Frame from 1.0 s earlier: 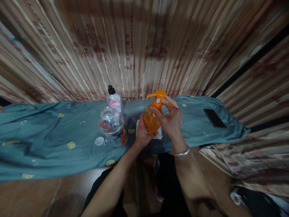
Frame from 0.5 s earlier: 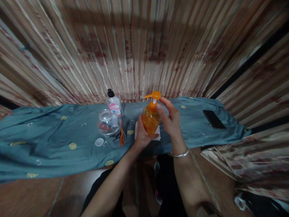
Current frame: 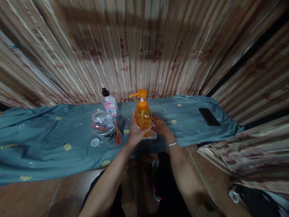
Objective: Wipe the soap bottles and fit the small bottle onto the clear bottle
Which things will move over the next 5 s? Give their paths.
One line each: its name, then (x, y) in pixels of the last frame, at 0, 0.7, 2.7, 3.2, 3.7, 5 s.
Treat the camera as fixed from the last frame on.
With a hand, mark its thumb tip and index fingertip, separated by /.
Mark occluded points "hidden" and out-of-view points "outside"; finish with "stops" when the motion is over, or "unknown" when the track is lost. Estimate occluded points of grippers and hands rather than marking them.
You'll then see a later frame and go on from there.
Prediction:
orange pump soap bottle: (143, 116) (136, 115) (142, 118) (142, 114) (149, 115) (150, 119)
white paper tissue: (152, 134) (153, 126) (146, 103) (146, 115) (155, 124) (157, 122)
left hand: (151, 126)/(139, 111) (144, 126)/(131, 110) (144, 127)/(134, 114) (145, 124)/(139, 114) (144, 131)/(140, 118) (142, 129)/(139, 116)

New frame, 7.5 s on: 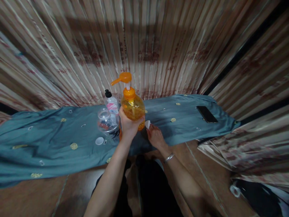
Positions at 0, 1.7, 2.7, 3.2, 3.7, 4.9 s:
orange pump soap bottle: (133, 107) (161, 95) (156, 99) stops
white paper tissue: (148, 125) (142, 130) stops
small bottle with pink label: (112, 105) (112, 105) (112, 105) (112, 105) hidden (125, 159)
black bottle cap: (108, 93) (108, 93) (108, 93) (108, 93) hidden (109, 140)
right hand: (146, 130)/(144, 126) (159, 107)/(158, 102) (143, 119)/(146, 110) (116, 112)/(126, 99) unknown

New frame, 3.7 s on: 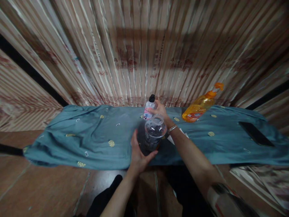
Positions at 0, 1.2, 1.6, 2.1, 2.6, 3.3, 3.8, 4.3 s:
small bottle with pink label: hidden (172, 167) (171, 172) (170, 173) (171, 175) (173, 178) (170, 172) (170, 173)
black bottle cap: hidden (183, 147) (182, 152) (177, 150) (179, 150) (179, 148) stops
left hand: (155, 149)/(136, 130) (174, 178)/(167, 158) (173, 183)/(166, 162) (172, 180)/(164, 162) (174, 184)/(166, 165) (178, 187)/(170, 167) (175, 182)/(166, 162) (174, 182)/(165, 160)

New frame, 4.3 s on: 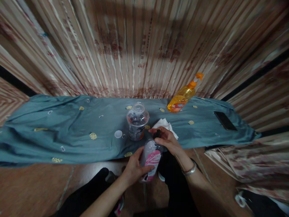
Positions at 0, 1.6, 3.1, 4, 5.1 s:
small bottle with pink label: (151, 160) (151, 159) hidden (157, 155) (169, 119)
black bottle cap: (157, 134) (157, 133) (155, 116) (154, 113) (154, 113)
right hand: (154, 140)/(152, 133) (157, 137)/(152, 132) (154, 117)/(152, 114) (168, 153)/(159, 140) (164, 123)/(170, 116)

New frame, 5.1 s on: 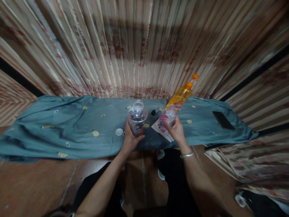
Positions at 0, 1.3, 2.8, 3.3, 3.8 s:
large clear bottle with orange and black label: (137, 119) (142, 115) (142, 112) (140, 116) (137, 116)
left hand: (144, 135)/(129, 119) (148, 135)/(140, 123) (136, 128)/(130, 121) (131, 125)/(131, 120) (121, 122)/(123, 121)

